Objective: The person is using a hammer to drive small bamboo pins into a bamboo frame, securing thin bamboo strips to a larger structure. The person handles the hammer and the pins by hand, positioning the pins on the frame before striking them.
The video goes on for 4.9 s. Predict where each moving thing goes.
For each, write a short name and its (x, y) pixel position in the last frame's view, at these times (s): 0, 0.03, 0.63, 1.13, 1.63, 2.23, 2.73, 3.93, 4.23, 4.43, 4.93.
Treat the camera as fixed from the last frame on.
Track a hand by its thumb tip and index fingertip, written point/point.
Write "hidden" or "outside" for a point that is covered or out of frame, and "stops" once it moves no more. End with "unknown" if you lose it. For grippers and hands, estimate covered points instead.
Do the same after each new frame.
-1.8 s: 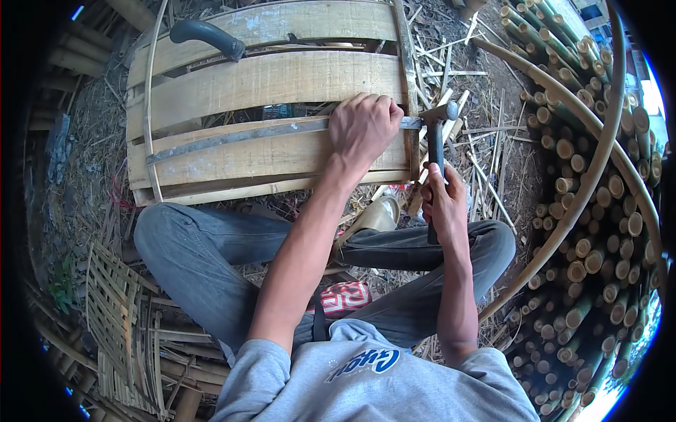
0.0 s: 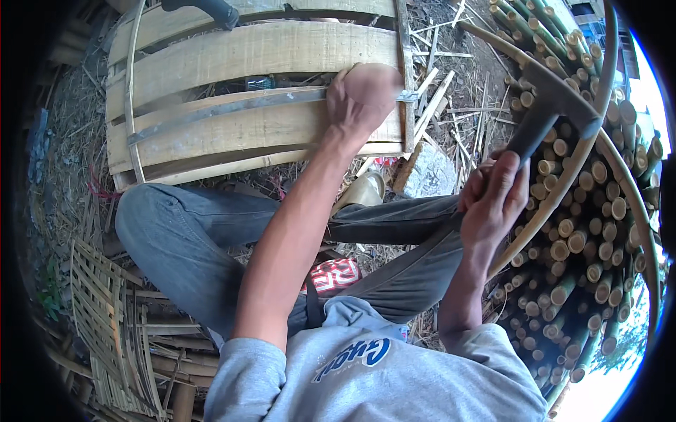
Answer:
hammer with dark handle: (530, 132) (524, 132) (504, 126) (504, 129) (449, 97) (452, 101) (438, 130) (430, 143) (441, 127) (452, 138) (422, 126)
left hand: (391, 73)/(381, 81) (392, 74)/(383, 78) (384, 69)/(374, 37) (385, 71)/(377, 38) (387, 72)/(378, 39) (387, 73)/(378, 38) (386, 75)/(380, 39) stops
right hand: (504, 151)/(484, 157) (498, 152)/(480, 159) (487, 149)/(470, 160) (486, 149)/(464, 161) (417, 101)/(434, 120) (439, 105)/(431, 124) (441, 144)/(429, 159) (427, 164)/(424, 177) (436, 144)/(431, 160) (444, 158)/(432, 173) (426, 148)/(423, 166)

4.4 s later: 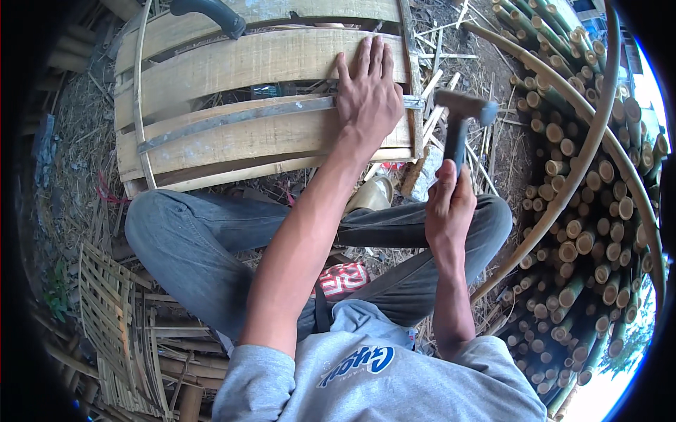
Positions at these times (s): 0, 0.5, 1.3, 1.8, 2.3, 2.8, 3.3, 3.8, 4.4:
hammer with dark handle: (455, 142) (425, 131) (465, 150) (471, 173) (457, 177) (452, 183) (453, 182) (459, 176) (447, 162)
bamboo strip frame: (275, 110) (268, 113) (306, 105) (392, 143) (399, 172) (399, 189) (408, 189) (360, 109) outside
left hand: (390, 80)/(384, 44) (389, 83)/(383, 48) (407, 112)/(401, 93) (393, 155)/(414, 129) (398, 197)/(414, 159) (405, 207)/(420, 167) (408, 204)/(432, 167) (405, 124)/(456, 97) unknown
right hand: (447, 162)/(436, 177) (430, 152)/(427, 170) (442, 144)/(435, 166) (443, 190)/(450, 193) (443, 221)/(443, 207) (435, 240)/(440, 213) (439, 239)/(442, 215) (441, 169)/(436, 177) (433, 153)/(417, 151)

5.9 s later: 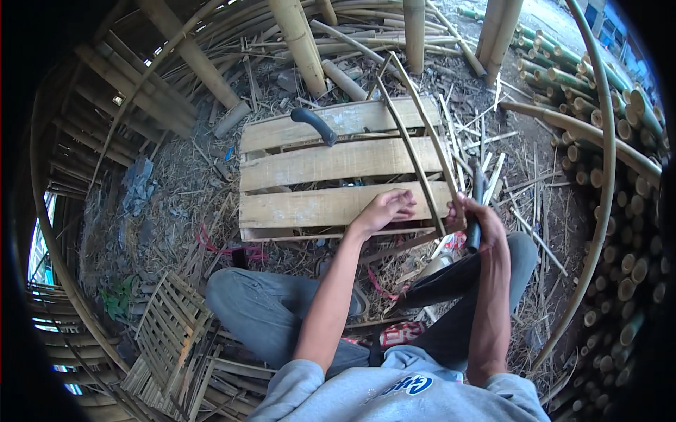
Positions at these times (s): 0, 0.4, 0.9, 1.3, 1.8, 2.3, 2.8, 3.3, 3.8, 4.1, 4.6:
hammer with dark handle: (476, 200) (480, 203) (532, 187) (562, 146) (460, 133) (489, 131) (454, 238) (454, 197) (458, 196) (455, 201) (466, 250)
bamboo strip frame: (414, 164) (421, 161) (479, 112) (473, 68) (360, 143) (361, 163) (360, 170) (363, 147) (353, 160) (359, 160) (363, 169)
left hand: (407, 190)/(410, 195) (397, 107)/(410, 118) (451, 45)/(456, 50) (443, 2)/(436, 11) (326, 119)/(321, 128) (322, 148)/(321, 154) (313, 148)/(318, 154) (421, 160)/(412, 148) (424, 170)/(424, 158) (426, 171)/(426, 158) (429, 182)/(429, 169)
right hand: (459, 194)/(450, 203) (465, 205)/(458, 212) (520, 196)/(512, 199) (558, 154)/(550, 157) (449, 138)/(450, 146) (464, 139)/(473, 150) (416, 246)/(429, 264) (430, 213)/(438, 221) (437, 208)/(441, 218) (432, 208)/(438, 220) (444, 237)/(442, 250)

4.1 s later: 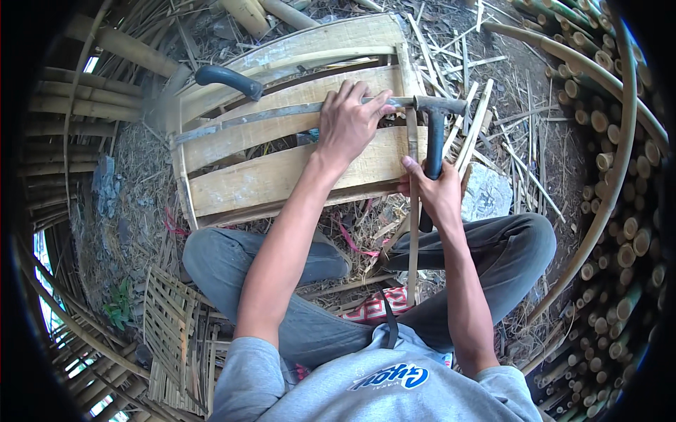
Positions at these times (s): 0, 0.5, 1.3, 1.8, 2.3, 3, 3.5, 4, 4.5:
hammer with dark handle: (434, 148) (451, 210) (434, 204) (444, 214) (449, 221) (461, 218) (634, 211) (498, 200) (492, 193)
bamboo strip frame: (296, 110) (303, 121) (273, 118) (305, 150) (309, 149) (312, 148) (326, 149) (356, 146) (336, 148)
left hand: (390, 110)/(388, 93) (395, 125)/(394, 107) (397, 120)/(398, 104) (409, 146)/(408, 129) (410, 145)/(411, 126) (409, 143)/(408, 125) (402, 144)/(400, 124) (387, 150)/(392, 129) (397, 152)/(401, 128)
right hand: (402, 159)/(413, 173) (423, 196)/(421, 210) (408, 197)/(413, 216) (417, 208)/(419, 226) (429, 209)/(427, 226) (446, 208)/(442, 220) (609, 197)/(602, 216) (485, 200)/(487, 205) (487, 198)/(488, 205)

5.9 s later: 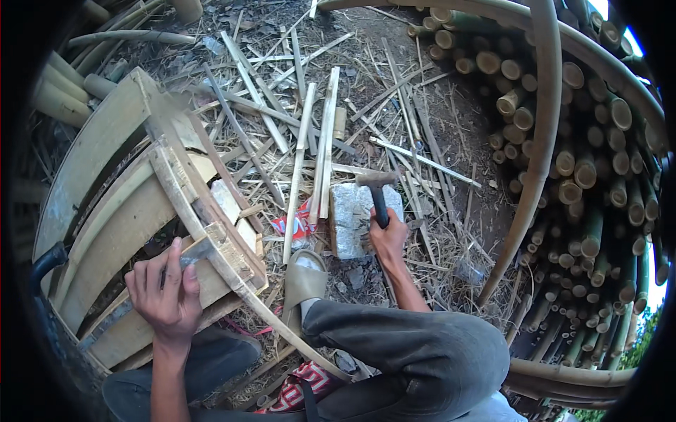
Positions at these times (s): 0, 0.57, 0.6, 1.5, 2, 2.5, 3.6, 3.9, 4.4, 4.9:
hammer with dark handle: (379, 204) (206, 117) (195, 131) (227, 212) (260, 206) (255, 210) (252, 212) (252, 211) (254, 213) (262, 222)
bamboo strip frame: (137, 295) (125, 301) (125, 305) (129, 294) (128, 292) (126, 298) stops
left hand: (186, 266)/(175, 240) (197, 259)/(187, 237) (197, 260)/(187, 238) (202, 238)/(204, 231) (193, 228)/(193, 220) (194, 234)/(194, 222) (199, 235)/(198, 230) (204, 235)/(201, 232) (202, 233)/(199, 228) (208, 231)/(205, 227)
right hand: (372, 212)/(378, 212) (202, 184)/(221, 179) (197, 198)/(216, 189) (202, 246)/(222, 232) (218, 227)/(243, 226) (211, 231)/(232, 233) (210, 232)/(231, 234) (210, 230)/(233, 234) (211, 233)/(233, 232) (251, 233)/(271, 259)

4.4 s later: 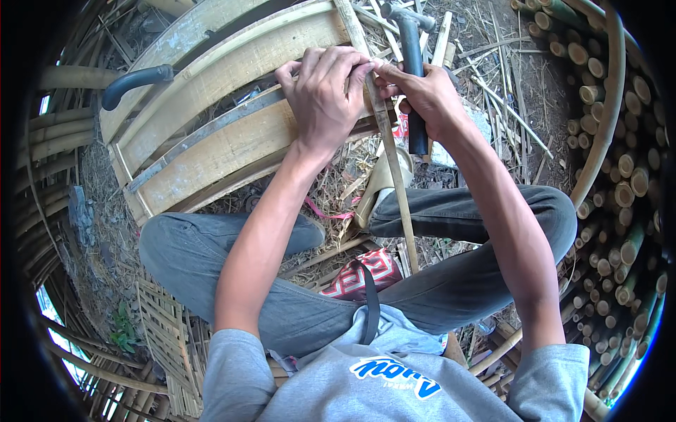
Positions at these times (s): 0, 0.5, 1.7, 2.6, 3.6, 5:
hammer with dark handle: (413, 65) (442, 54) (445, 98) (442, 94) (418, 109) (438, 95)
left hand: (367, 63)/(363, 60) (371, 65)/(368, 62) (372, 66)/(372, 64) (371, 67)/(371, 64) (377, 66)/(383, 62) (374, 65)/(373, 61)
right hand: (373, 67)/(382, 80) (437, 55)/(428, 92) (419, 116)/(423, 127) (422, 114)/(423, 125) (383, 120)/(406, 129) (432, 112)/(416, 132)

